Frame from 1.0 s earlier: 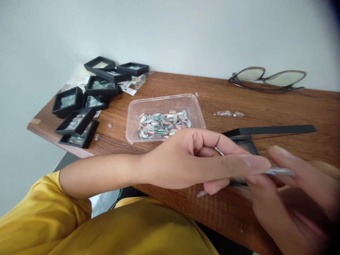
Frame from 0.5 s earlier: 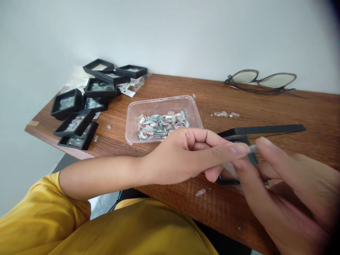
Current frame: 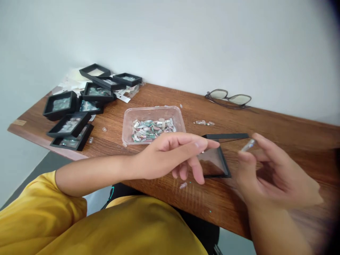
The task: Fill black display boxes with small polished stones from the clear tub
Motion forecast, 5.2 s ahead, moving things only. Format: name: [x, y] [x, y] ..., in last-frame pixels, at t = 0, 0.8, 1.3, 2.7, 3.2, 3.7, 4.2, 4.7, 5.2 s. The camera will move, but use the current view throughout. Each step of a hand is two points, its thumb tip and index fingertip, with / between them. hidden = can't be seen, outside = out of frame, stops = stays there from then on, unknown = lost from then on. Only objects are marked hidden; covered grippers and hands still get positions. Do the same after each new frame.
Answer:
clear plastic tub of stones: [154, 126] [154, 126] [154, 126] [154, 126] [154, 126] [154, 126] [154, 126] [169, 129] [170, 131]
silvery blue polished stone: [248, 146] [208, 151] [209, 154] stops
left hand: [213, 140]/[225, 151] [149, 93]/[145, 107] [133, 134]/[135, 131] [171, 135]/[174, 132] [168, 134]/[171, 134] [172, 131]/[177, 123] [168, 132]/[171, 130] [173, 138]/[181, 133] [173, 142]/[175, 139]
right hand: [241, 154]/[259, 137] [212, 157]/[205, 146] unknown

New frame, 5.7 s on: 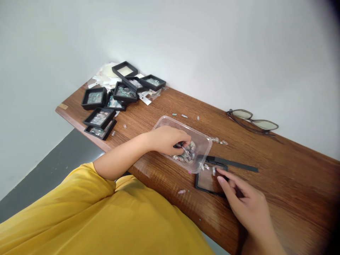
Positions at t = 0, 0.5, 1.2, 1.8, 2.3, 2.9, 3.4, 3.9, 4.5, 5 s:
shiny silver polished stone: hidden hidden [194, 144] [186, 149] [185, 141] [158, 171] [164, 193] stops
left hand: [181, 149]/[183, 149] [186, 144]/[183, 142] [199, 138]/[188, 148] [180, 149]/[173, 147] [180, 123]/[168, 137] [181, 124]/[164, 136] [185, 121]/[195, 117] [187, 133]/[199, 114] [189, 141]/[199, 117] [191, 140]/[183, 128]

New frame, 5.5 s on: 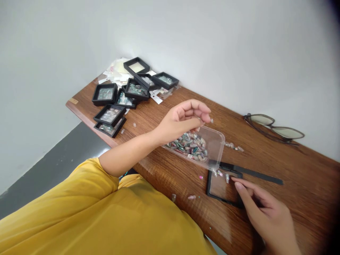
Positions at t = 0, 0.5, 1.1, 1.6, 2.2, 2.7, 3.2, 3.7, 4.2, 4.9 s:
pale gray-pink polished stone: [199, 118] [199, 118] [199, 118] [199, 118] hidden hidden hidden [197, 113] [224, 104] hidden
left hand: [206, 124]/[205, 115] [204, 130]/[206, 113] [200, 128]/[208, 121] [200, 109]/[204, 101] [200, 123]/[206, 102] [200, 130]/[210, 124] [195, 116]/[201, 118] [195, 114]/[197, 108] [222, 105]/[218, 105] unknown

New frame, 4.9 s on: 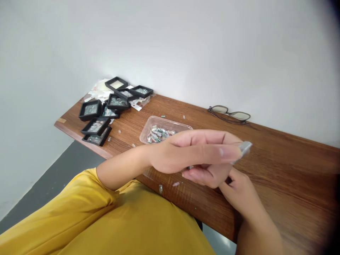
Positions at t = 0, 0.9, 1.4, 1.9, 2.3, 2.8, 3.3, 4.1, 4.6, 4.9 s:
pale gray-pink polished stone: [244, 148] [211, 199] [211, 192] [216, 168] [208, 160] stops
left hand: [261, 149]/[222, 168] [215, 209]/[200, 204] [217, 201]/[200, 199] [208, 179]/[198, 183] [174, 190]/[175, 188] [160, 176]/[161, 178] [163, 191]/[167, 191] [174, 184]/[177, 182] [161, 142]/[164, 136] [157, 142]/[163, 141]

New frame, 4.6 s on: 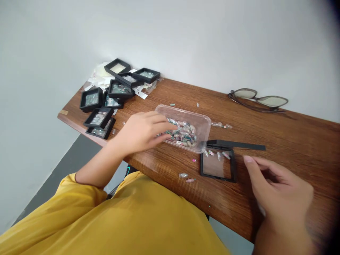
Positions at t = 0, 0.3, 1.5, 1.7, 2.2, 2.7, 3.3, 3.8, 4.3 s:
left hand: [171, 136]/[175, 129] [166, 135]/[172, 134] [174, 117]/[181, 110] [172, 115]/[181, 106] [171, 125]/[174, 116] [171, 125]/[173, 109] [176, 128]/[184, 101] [172, 128]/[179, 99] [177, 162]/[186, 158]
right hand: [247, 160]/[248, 157] [249, 160]/[252, 157] [248, 160]/[250, 157] [247, 160]/[249, 156] [247, 160]/[249, 156] [245, 160]/[250, 155] [245, 160]/[248, 155] [241, 160]/[244, 156] [239, 183]/[240, 177]

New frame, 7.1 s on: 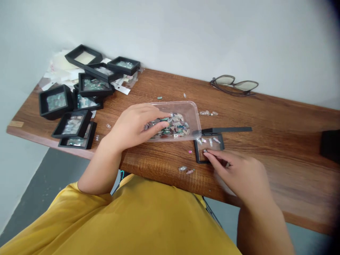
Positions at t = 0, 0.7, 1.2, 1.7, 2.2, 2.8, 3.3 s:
left hand: [168, 126]/[170, 117] [157, 123]/[168, 117] [153, 107]/[173, 110] [154, 117]/[165, 112] [155, 118]/[163, 117] [169, 120]/[172, 110] [173, 122]/[179, 101]

